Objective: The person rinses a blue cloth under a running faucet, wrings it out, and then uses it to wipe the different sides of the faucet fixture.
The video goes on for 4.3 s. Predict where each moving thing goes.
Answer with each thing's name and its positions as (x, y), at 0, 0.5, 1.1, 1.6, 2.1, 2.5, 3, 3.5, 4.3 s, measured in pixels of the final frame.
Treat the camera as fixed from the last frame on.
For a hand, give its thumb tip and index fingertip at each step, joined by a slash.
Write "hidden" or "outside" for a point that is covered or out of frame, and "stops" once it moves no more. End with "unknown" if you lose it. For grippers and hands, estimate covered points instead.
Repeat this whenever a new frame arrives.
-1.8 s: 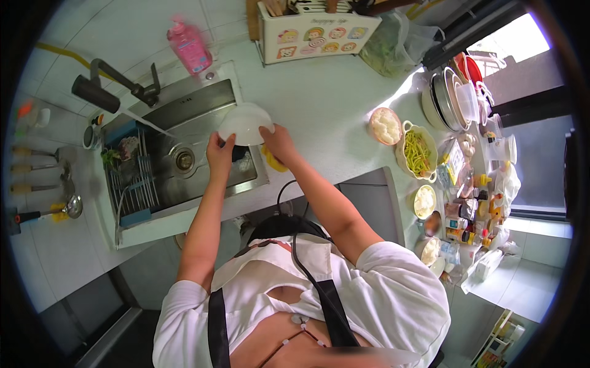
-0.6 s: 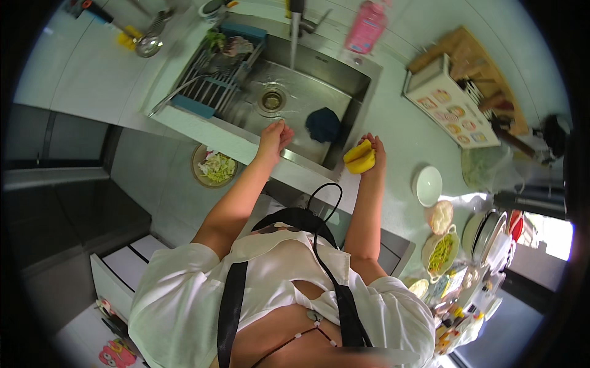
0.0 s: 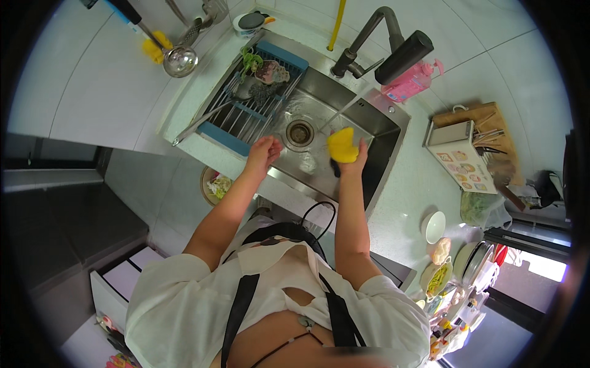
yellow and pink sponge: (342, 145) (346, 119) (342, 121) (270, 93) (251, 90) stops
blue cloth: (336, 167) (336, 167) (336, 167) (336, 167) (345, 161) (330, 150) (338, 118) (347, 115) (336, 110)
left hand: (271, 136)/(275, 141) (266, 123)/(271, 128) (266, 124)/(270, 128) (241, 119)/(242, 119) (256, 132)/(254, 129) (264, 142)/(265, 138) (309, 100)/(310, 103) (341, 93)/(345, 98) (319, 84)/(325, 89)
right hand: (365, 140)/(350, 128) (367, 111)/(353, 104) (350, 114)/(344, 118) (303, 93)/(290, 92) (339, 171)/(357, 162) (334, 151)/(338, 152) (351, 118)/(351, 110) (350, 109)/(357, 104) (351, 117)/(355, 111)

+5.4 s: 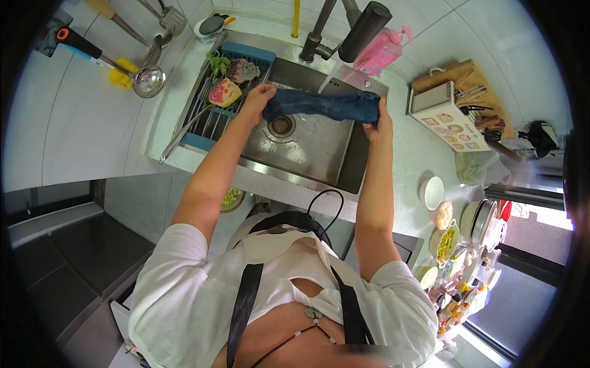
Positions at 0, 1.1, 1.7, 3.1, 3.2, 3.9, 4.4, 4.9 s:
blue cloth: (322, 106) (325, 121) (302, 108) (254, 100) (250, 103) (265, 129) (276, 148) (295, 152)
left hand: (276, 91)/(277, 88) (243, 140)/(242, 132) (237, 154)/(236, 148) (241, 156)/(242, 150) stops
right hand: (382, 98)/(375, 98) (332, 131)/(337, 121) (294, 113)/(302, 108) (252, 110)/(257, 99) (248, 109)/(253, 100) (228, 142)/(220, 133) (300, 134)/(289, 136) (314, 172)/(295, 161)

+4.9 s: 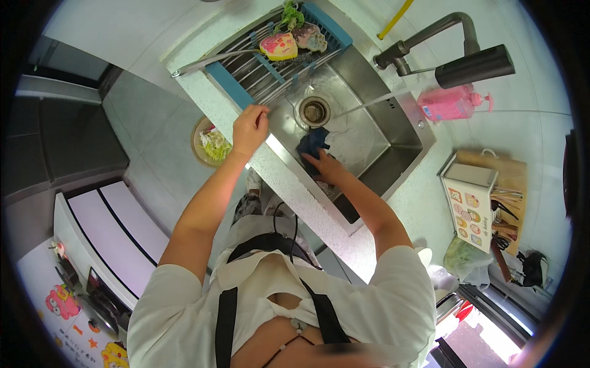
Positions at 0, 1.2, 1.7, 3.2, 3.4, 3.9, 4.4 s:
blue cloth: (313, 145) (358, 123) (327, 140) (377, 188) (359, 196) (302, 158) (274, 128)
left hand: (263, 114)/(266, 111) (268, 122)/(271, 119) (271, 121)/(274, 118) (269, 121)/(274, 116) (268, 120)/(273, 116) (235, 111)/(240, 103) (239, 96)/(243, 91)
right hand: (318, 176)/(306, 154) (344, 132)/(353, 121) (344, 153)/(338, 139) (387, 190)/(385, 185) (376, 195)/(373, 187) (317, 155)/(313, 152) (284, 134)/(285, 131)

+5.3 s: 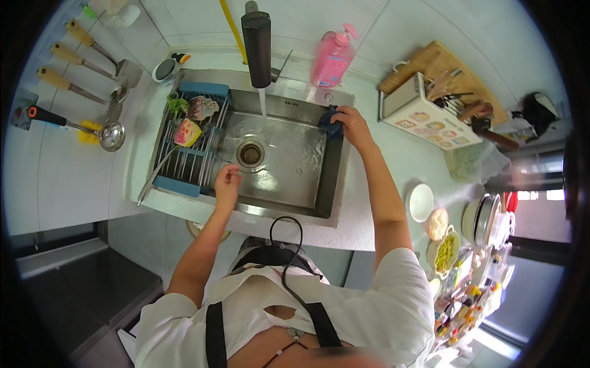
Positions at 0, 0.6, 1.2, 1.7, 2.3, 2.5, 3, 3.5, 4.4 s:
blue cloth: (330, 121) (287, 107) (268, 132) (273, 128) (274, 127) (270, 139) (266, 130) (261, 123) (270, 124)
left hand: (236, 173)/(238, 169) (237, 173)/(238, 169) (256, 113)/(265, 115) (263, 107)/(271, 105) (263, 107)/(271, 117) (257, 113)/(262, 123) (241, 94)/(248, 103) (261, 89)/(272, 101) (241, 103)/(241, 95)
right hand: (344, 122)/(335, 120) (279, 112)/(273, 96) (277, 122)/(277, 112) (273, 126)/(280, 109) (280, 109)/(283, 113) (281, 115)/(286, 112) (283, 117)/(285, 111) (277, 119)/(283, 112) (319, 101)/(314, 94)

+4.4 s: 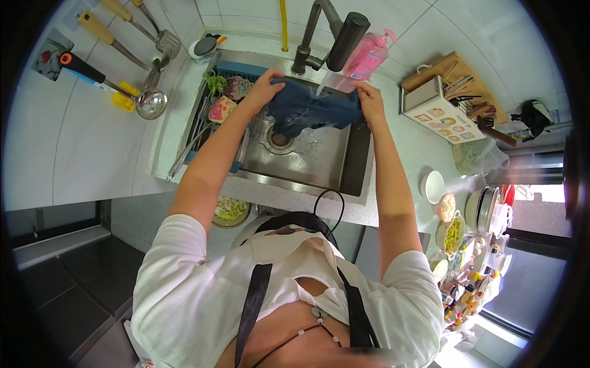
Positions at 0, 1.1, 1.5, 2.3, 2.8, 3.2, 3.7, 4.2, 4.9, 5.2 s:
blue cloth: (312, 107) (314, 104) (314, 112) (325, 100) (328, 98) (324, 106) (315, 107) (317, 109) (314, 109) (318, 103)
left hand: (286, 85)/(286, 78) (309, 75)/(314, 82) (312, 81)/(314, 93) (318, 88)/(315, 69) (300, 88)/(309, 94) (300, 83)/(308, 88) (306, 80)/(316, 85) (291, 92)/(291, 91) (310, 83)/(315, 89) (310, 85)/(313, 89)
right hand: (356, 91)/(352, 85) (318, 91)/(320, 90) (329, 85)/(326, 90) (323, 101)/(331, 88) (343, 86)/(340, 82) (348, 100)/(344, 93) (336, 106)/(318, 103) (326, 108)/(329, 102) (310, 101)/(319, 95) (322, 90)/(326, 90)

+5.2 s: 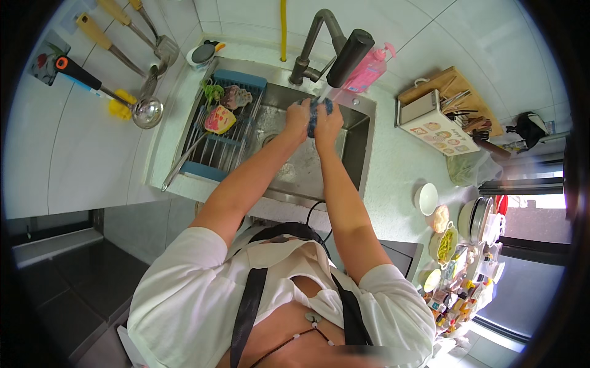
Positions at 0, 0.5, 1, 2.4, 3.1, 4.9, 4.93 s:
blue cloth: (316, 116) (313, 115) (303, 111) (308, 117) (315, 115) (310, 118) (310, 117)
left hand: (309, 97)/(312, 102) (290, 84)/(288, 96) (302, 86)/(307, 94) (292, 93)/(300, 98) (298, 92)/(305, 94) (302, 108)/(301, 101) (300, 107)/(300, 101)
right hand: (321, 104)/(325, 104) (334, 121)/(335, 116) (324, 137)/(328, 125) (323, 122)/(328, 115) (319, 115)/(325, 106) (321, 121)/(319, 118) (321, 121)/(321, 117)

